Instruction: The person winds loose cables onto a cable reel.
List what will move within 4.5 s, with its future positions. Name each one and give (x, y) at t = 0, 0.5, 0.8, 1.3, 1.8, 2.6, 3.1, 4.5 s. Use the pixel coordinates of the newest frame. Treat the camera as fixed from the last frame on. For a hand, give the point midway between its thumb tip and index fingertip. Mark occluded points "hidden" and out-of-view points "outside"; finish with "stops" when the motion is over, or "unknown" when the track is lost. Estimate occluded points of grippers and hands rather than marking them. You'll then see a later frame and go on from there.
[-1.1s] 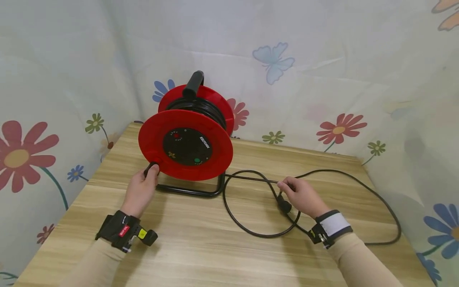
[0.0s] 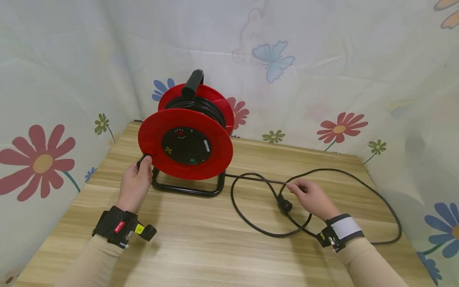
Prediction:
black power cable with plug: (299, 176) (297, 185) (304, 186) (301, 185) (290, 185) (293, 177) stops
left hand: (157, 163) (156, 164) (157, 165) (156, 162) (153, 154) (156, 143) (165, 131) (183, 129)
right hand: (290, 187) (300, 190) (308, 191) (304, 190) (295, 190) (282, 190) (274, 189) (264, 190)

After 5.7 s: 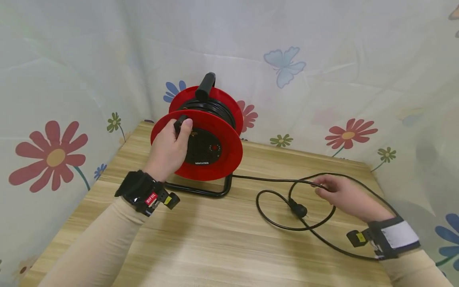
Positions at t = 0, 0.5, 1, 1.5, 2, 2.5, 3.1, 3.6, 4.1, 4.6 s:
black power cable with plug: (314, 183) (332, 171) (333, 174) (330, 184) (326, 186) (324, 188) (320, 189) (318, 190) (314, 190) (309, 190)
left hand: (195, 129) (195, 129) (194, 130) (196, 130) (204, 131) (208, 133) (215, 135) (219, 137) (224, 140) (230, 146)
right hand: (313, 187) (336, 176) (342, 179) (335, 188) (330, 189) (327, 190) (324, 191) (322, 191) (317, 192) (311, 192)

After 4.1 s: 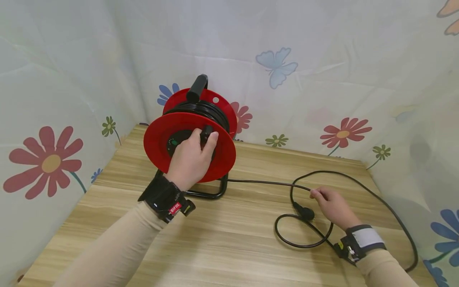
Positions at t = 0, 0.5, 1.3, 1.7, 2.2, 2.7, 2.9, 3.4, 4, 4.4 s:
black power cable with plug: (309, 190) (304, 190) (298, 179) stops
left hand: (216, 142) (222, 147) (229, 158) (232, 164) (232, 172) (231, 177) (230, 179) (226, 183) (221, 186) (216, 188)
right hand: (312, 191) (306, 191) (295, 191) (288, 191) (281, 191) (275, 190) (273, 189) (265, 187) (258, 184) (253, 183)

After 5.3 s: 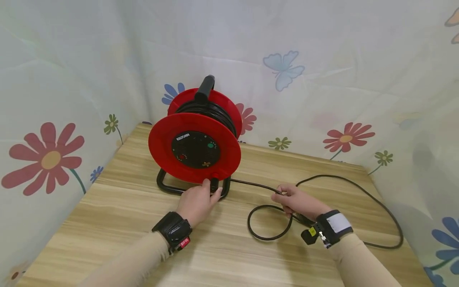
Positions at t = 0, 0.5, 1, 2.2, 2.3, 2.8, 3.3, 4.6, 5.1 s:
black power cable with plug: (303, 181) (299, 203) (334, 187) (344, 175) (345, 174) (342, 179) (333, 187) (330, 162) (332, 163)
left hand: (218, 189) (216, 190) (216, 190) (210, 191) (209, 191) (203, 191) (196, 189) (174, 180) (165, 170)
right hand: (277, 198) (299, 209) (335, 194) (349, 178) (350, 178) (345, 182) (335, 189) (316, 191) (305, 190)

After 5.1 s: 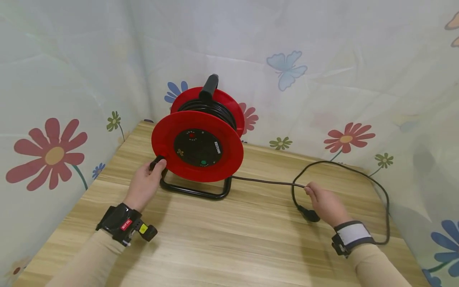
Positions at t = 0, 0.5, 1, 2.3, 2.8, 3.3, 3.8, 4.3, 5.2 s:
left hand: (169, 168) (166, 163) (164, 155) (167, 143) (174, 134) (178, 134) (186, 131) (191, 131) (212, 136)
right hand: (307, 189) (302, 190) (295, 190) (277, 186) (271, 186) (265, 186) (261, 184) (256, 184) (244, 183)

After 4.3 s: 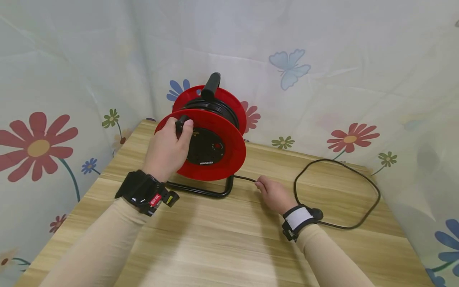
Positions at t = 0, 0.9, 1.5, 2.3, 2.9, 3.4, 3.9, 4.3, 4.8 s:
black power cable with plug: (339, 162) (337, 163) (337, 164) (319, 195) (339, 182) (338, 184) (335, 186) (332, 188) (326, 187)
left hand: (193, 130) (214, 135) (228, 142) (228, 143) (228, 144) (229, 143) (232, 147) (234, 150) (239, 154)
right hand: (259, 184) (245, 183) (235, 180) (326, 201) (344, 187) (344, 189) (339, 190) (337, 192) (331, 191)

